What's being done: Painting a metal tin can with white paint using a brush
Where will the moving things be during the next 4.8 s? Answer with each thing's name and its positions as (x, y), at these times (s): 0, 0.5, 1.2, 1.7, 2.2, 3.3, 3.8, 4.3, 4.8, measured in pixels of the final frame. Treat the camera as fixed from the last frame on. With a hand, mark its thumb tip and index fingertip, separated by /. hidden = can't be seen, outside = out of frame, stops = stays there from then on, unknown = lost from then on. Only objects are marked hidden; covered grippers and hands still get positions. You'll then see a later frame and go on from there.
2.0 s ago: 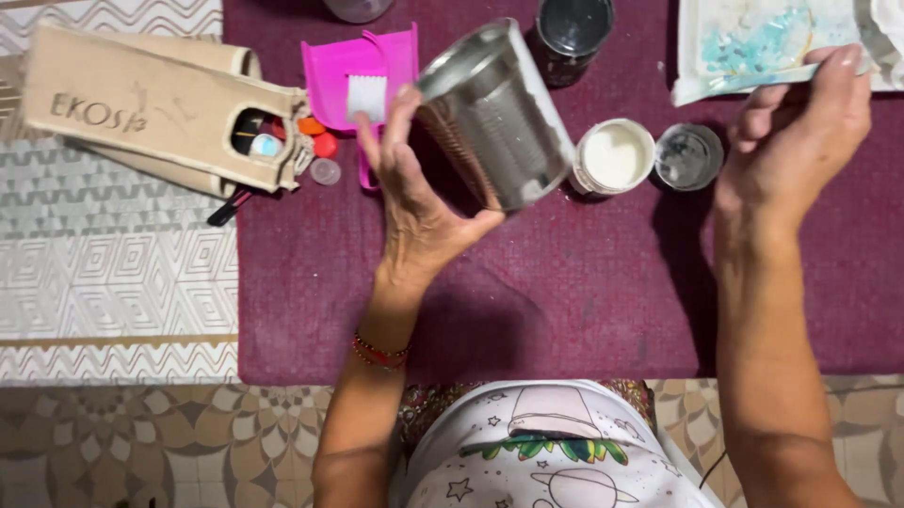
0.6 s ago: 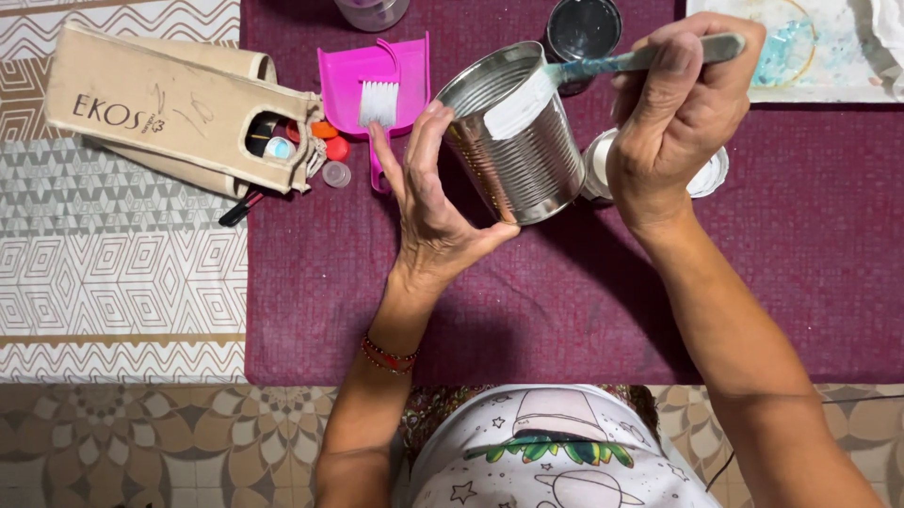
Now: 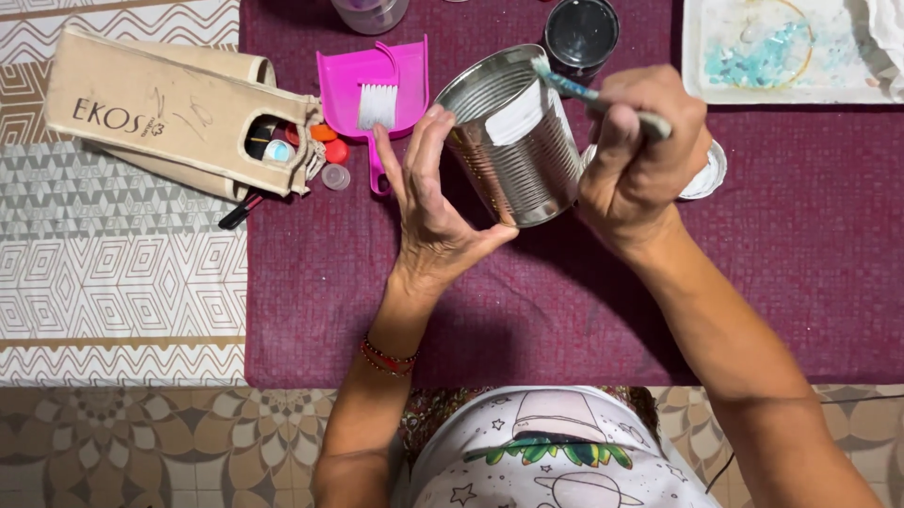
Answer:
ribbed metal tin can: (511, 135) (516, 136) (472, 125) (474, 124) (473, 123) (476, 116) (477, 117) (468, 120) (468, 119)
blue-stained paintbrush: (599, 99) (554, 193) (533, 161) (592, 88) (585, 80) (507, 196) (598, 80) (559, 138) (463, 217)
left hand: (532, 213)/(437, 150) (540, 207)/(437, 167) (503, 178)/(427, 195) (492, 169)/(423, 184) (490, 169)/(429, 183) (509, 189)/(385, 184) (501, 179)/(374, 194) (506, 185)/(378, 163) (422, 194)/(406, 140)
right hand: (626, 116)/(612, 104) (572, 232)/(565, 210) (557, 162)/(560, 153) (611, 101)/(613, 92) (608, 81)/(604, 78) (529, 225)/(525, 203) (623, 88)/(614, 80) (575, 147)/(576, 134) (478, 236)/(472, 228)

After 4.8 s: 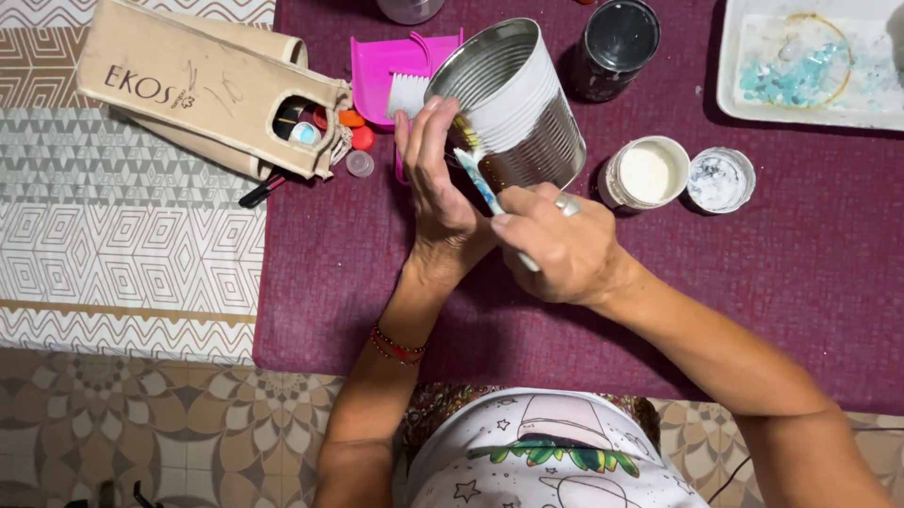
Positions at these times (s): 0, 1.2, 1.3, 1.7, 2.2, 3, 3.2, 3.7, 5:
ribbed metal tin can: (508, 111) (508, 114) (507, 115) (508, 114) (511, 108) (520, 111) (519, 109) (531, 117) (510, 104)
blue-stained paintbrush: (496, 209) (543, 166) (553, 157) (594, 164) (651, 106) (693, 59) (629, 149) (726, 53) (590, 185)
left hand: (455, 183)/(443, 128) (540, 188)/(465, 187) (540, 183)/(466, 188) (545, 180)/(448, 161) (532, 193)/(386, 183) (546, 190)/(381, 185) (543, 187)/(384, 184) (547, 193)/(398, 197) (537, 182)/(388, 191)
right hand: (509, 229)/(504, 221) (565, 181)/(567, 172) (573, 170)/(580, 161) (613, 165)/(620, 160) (668, 131)/(671, 119) (728, 58)/(726, 55) (646, 184)/(647, 174) (769, 52)/(768, 49) (614, 193)/(610, 178)

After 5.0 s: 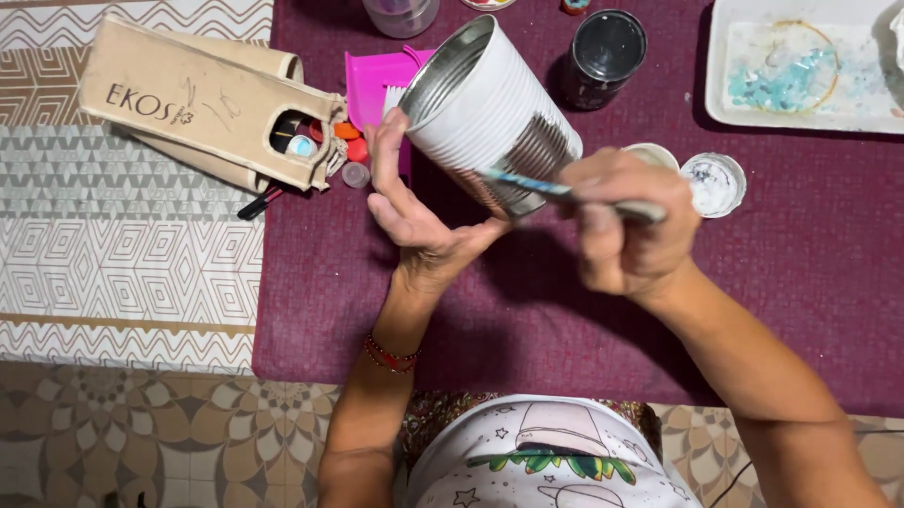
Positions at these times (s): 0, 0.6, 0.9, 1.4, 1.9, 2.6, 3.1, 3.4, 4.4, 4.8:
ribbed metal tin can: (492, 116) (489, 115) (490, 117) (486, 114) (485, 114) (477, 112) (470, 109) (466, 109) stops
blue-stained paintbrush: (571, 193) (632, 131) (531, 240) (580, 179) (628, 127) (608, 158) (566, 203) (543, 215) (542, 211) (503, 250)
left hand: (523, 190)/(372, 203) (524, 189)/(365, 199) (510, 202)/(364, 199) (514, 205)/(351, 194) (516, 203)/(360, 191) (517, 192)/(343, 190) (491, 189)/(308, 193) (502, 183)/(321, 207) (493, 179)/(322, 188) (489, 169)/(308, 198)
right hand: (594, 200)/(589, 186) (647, 151)/(642, 142) (556, 261)/(542, 249) (584, 211)/(585, 193) (646, 136)/(648, 128) (628, 163)/(627, 155) (567, 231)/(566, 200) (553, 231)/(552, 207) (559, 226)/(545, 225) (507, 269)/(491, 260)

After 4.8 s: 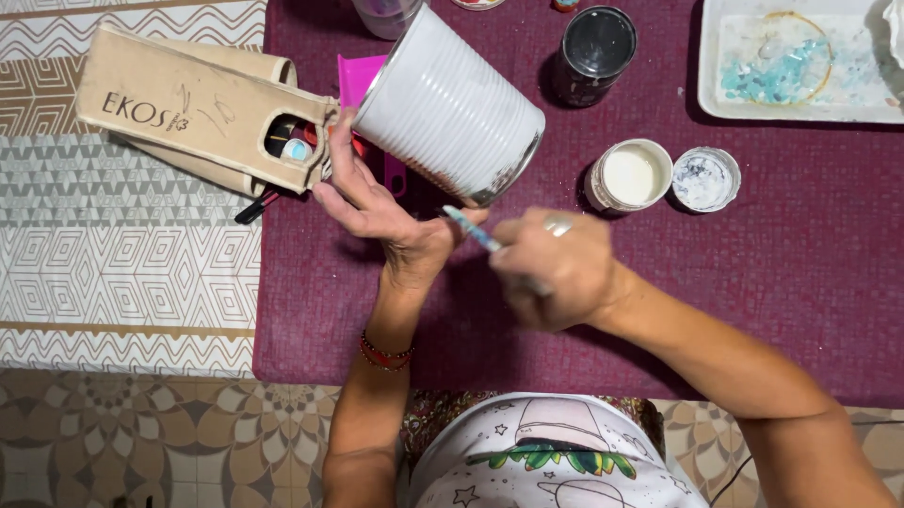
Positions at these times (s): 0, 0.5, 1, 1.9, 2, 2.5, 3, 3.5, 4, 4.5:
ribbed metal tin can: (451, 106) (443, 105) (437, 103) (436, 103) (439, 103) (453, 106) (477, 119) (484, 124) stops
blue-stained paintbrush: (496, 248) (625, 105) (530, 225) (561, 216) (591, 174) (570, 225) (642, 134) (672, 69) (684, 62) (591, 176)
left hand: (482, 168)/(301, 201) (494, 192)/(307, 188) (477, 173)/(305, 182) (489, 193)/(295, 187) (489, 188)/(297, 187) (482, 196)/(311, 187) (512, 197)/(336, 197) (499, 190)/(350, 200) (507, 189)/(357, 200) (520, 204)/(375, 209)
right hand: (500, 267)/(485, 259) (653, 106)/(650, 96) (552, 248)/(545, 226) (598, 214)/(595, 206) (624, 176)/(629, 169) (606, 218)/(603, 208) (674, 133)/(671, 134) (715, 57)/(710, 58) (717, 61)/(723, 58) (617, 210)/(597, 194)

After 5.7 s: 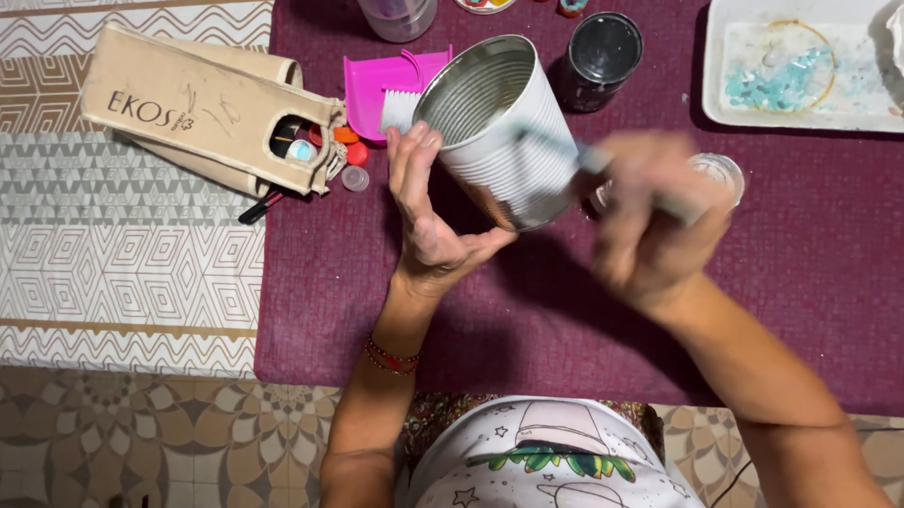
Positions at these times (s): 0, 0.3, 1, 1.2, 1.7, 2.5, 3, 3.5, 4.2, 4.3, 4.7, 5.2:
ribbed metal tin can: (500, 133) (493, 132) (489, 145) (498, 153) (503, 160) (503, 185) (495, 166) (468, 128) (484, 126) (482, 122) (493, 128) (496, 140)
blue-stained paintbrush: (605, 167) (696, 72) (724, 83) (660, 117) (612, 178) (666, 104) (661, 102) (719, 126) (671, 172) (673, 165) (763, 130) (642, 178)
left hand: (526, 224)/(416, 226) (522, 210)/(376, 205) (527, 198)/(439, 228) (526, 199)/(457, 230) (521, 199)/(470, 246) (531, 242)/(405, 143) (505, 221)/(392, 165) (490, 196)/(338, 175) (514, 205)/(389, 182) (513, 203)/(391, 189) (520, 198)/(377, 181) (514, 199)/(368, 184)
right hand: (679, 194)/(627, 240) (734, 75)/(742, 67) (615, 182)/(617, 100) (558, 270)/(531, 103) (544, 197)/(469, 154) (528, 263)/(560, 90) (530, 239)/(562, 79) (732, 125)/(718, 78) (687, 157)/(672, 164) (690, 153)/(674, 163) (836, 90)/(793, 112) (721, 158)/(683, 157)

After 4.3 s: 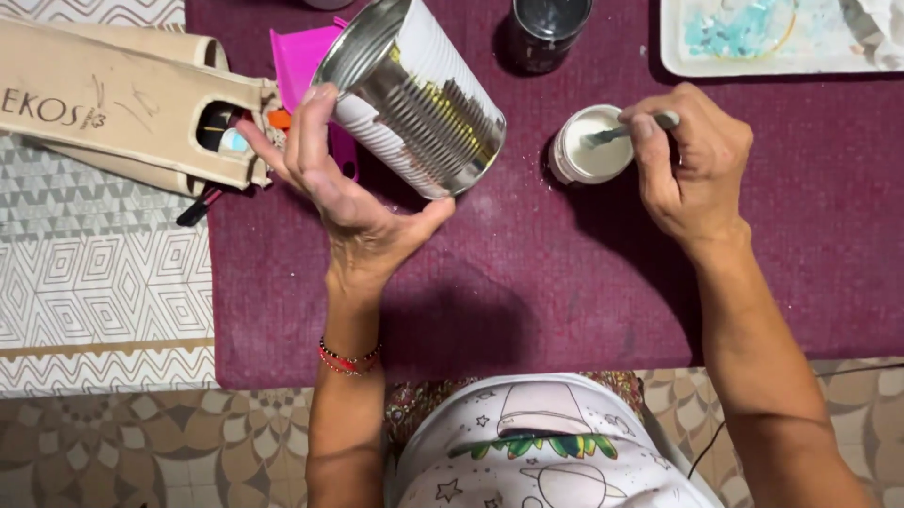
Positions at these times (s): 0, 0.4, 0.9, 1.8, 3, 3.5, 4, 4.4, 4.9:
ribbed metal tin can: (412, 96) (427, 102) (431, 115) (417, 109) (397, 98) (393, 95) (393, 97) (401, 102) (415, 105)
blue-stained paintbrush: (630, 128) (721, 82) (588, 148) (533, 168) (589, 74) (581, 148) (557, 188) (588, 103) (603, 67)
left hand: (463, 183)/(308, 182) (471, 177)/(289, 175) (465, 178)/(279, 180) (464, 171)/(276, 165) (454, 178)/(236, 186) (454, 184)/(234, 184) (458, 179)/(241, 184) (467, 189)/(256, 196) (462, 187)/(270, 197)
right hand: (645, 114)/(631, 126) (796, 33)/(752, 61) (670, 120)/(631, 121) (578, 154)/(559, 156) (640, 56)/(605, 68) (640, 139)/(605, 145) (613, 171)/(582, 173) (640, 92)/(614, 96) (651, 53)/(618, 62)

